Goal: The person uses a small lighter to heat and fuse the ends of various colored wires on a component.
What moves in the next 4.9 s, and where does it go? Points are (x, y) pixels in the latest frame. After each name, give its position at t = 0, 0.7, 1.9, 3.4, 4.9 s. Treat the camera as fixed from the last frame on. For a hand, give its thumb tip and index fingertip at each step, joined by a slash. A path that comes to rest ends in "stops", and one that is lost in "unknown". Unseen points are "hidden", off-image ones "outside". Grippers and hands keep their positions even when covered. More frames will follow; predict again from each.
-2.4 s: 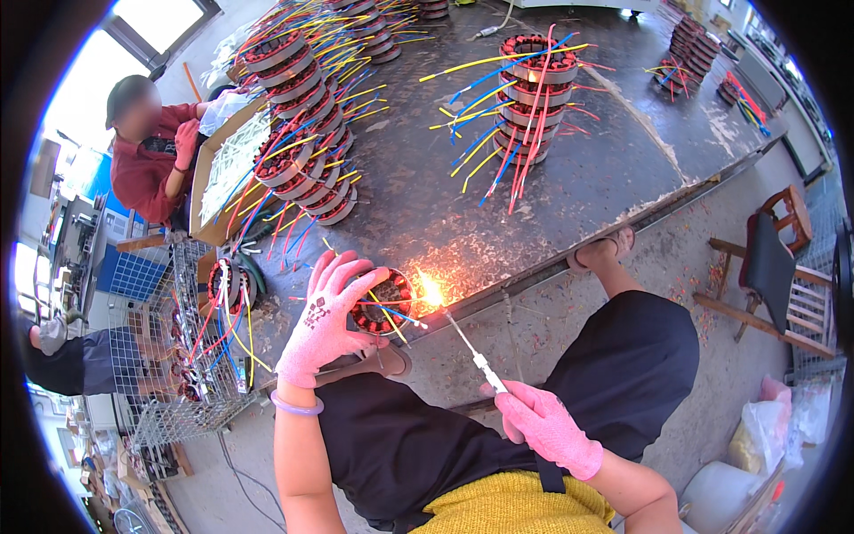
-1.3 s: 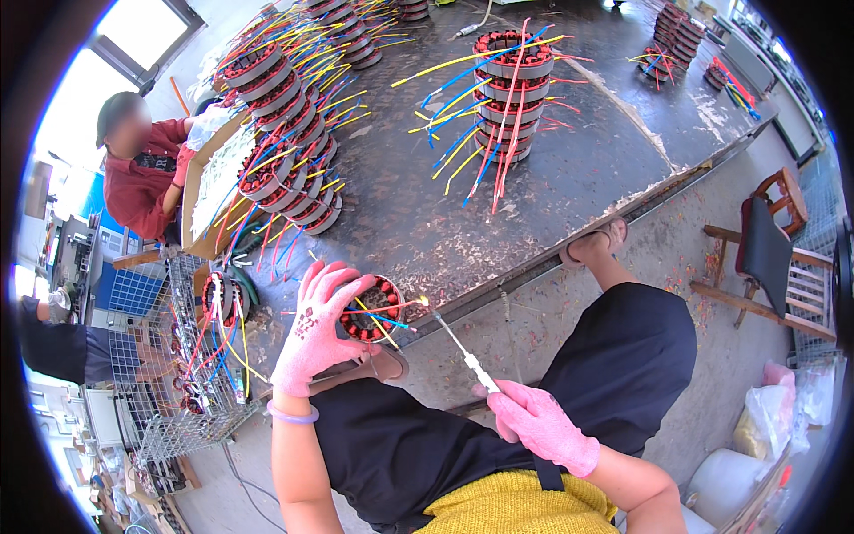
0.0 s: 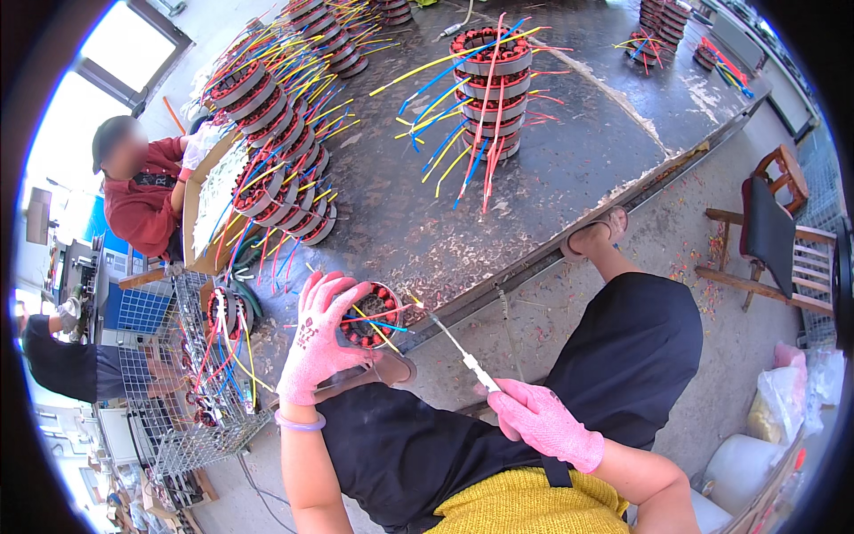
small white-handled gas torch: (474, 366) (474, 365) (489, 363) (567, 317) (602, 312)
red-wound stator ring with colored wires: (367, 316) (367, 316) (368, 320) (250, 181) (256, 177)
left hand: (375, 354)/(367, 287) (376, 356)/(366, 286) (384, 355)/(369, 289) (281, 206)/(252, 142) (274, 207)/(238, 136)
right hand: (491, 397)/(477, 392) (491, 396)/(477, 391) (504, 393)/(488, 390) (585, 344)/(588, 372) (617, 341)/(619, 379)

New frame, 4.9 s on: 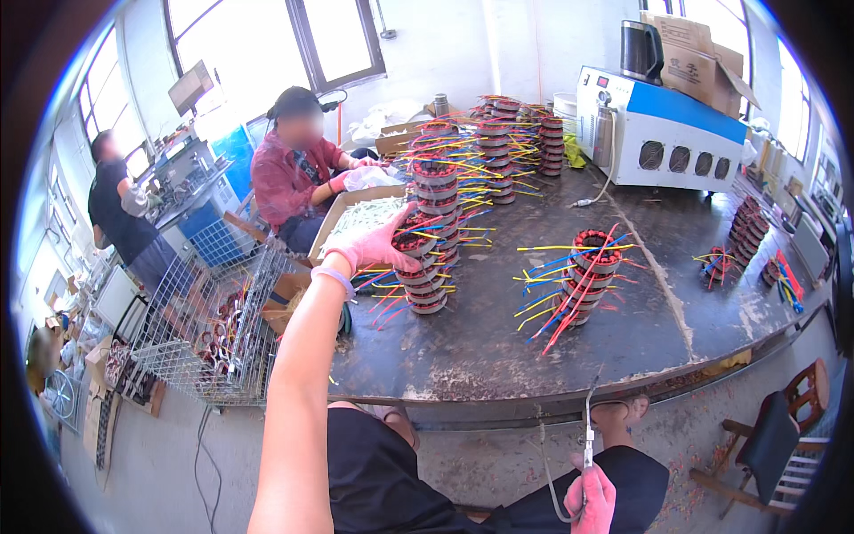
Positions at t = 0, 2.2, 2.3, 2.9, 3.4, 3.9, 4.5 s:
small white-handled gas torch: (588, 445) (603, 446) (607, 445) (620, 450) (518, 455) (491, 462) (479, 463)
red-wound stator ring with colored wires: (596, 248) (596, 248) (596, 248) (589, 250) (427, 370) stops
left hand: (414, 271)/(415, 205) (404, 244)/(401, 195) (461, 231)/(459, 194) (596, 289)/(581, 224) (431, 401)/(438, 342) (428, 399)/(433, 342) (424, 394)/(433, 337)
right hand: (590, 467)/(580, 495) (601, 470)/(585, 492) (605, 469)/(591, 489) (614, 476)/(598, 492) (519, 482)/(506, 474) (494, 485)/(483, 483) (482, 487)/(472, 483)

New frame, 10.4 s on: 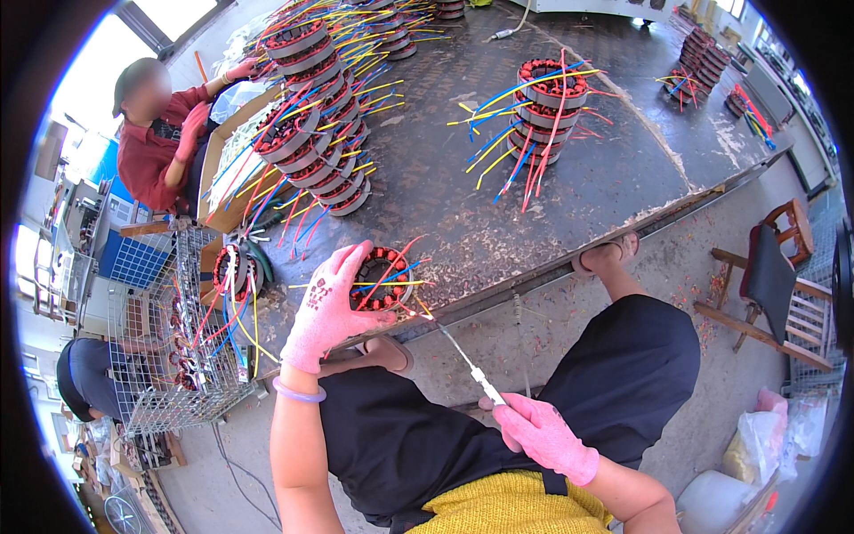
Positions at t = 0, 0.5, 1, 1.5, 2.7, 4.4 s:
left hand: (388, 318)/(367, 243) (388, 328)/(382, 247) stops

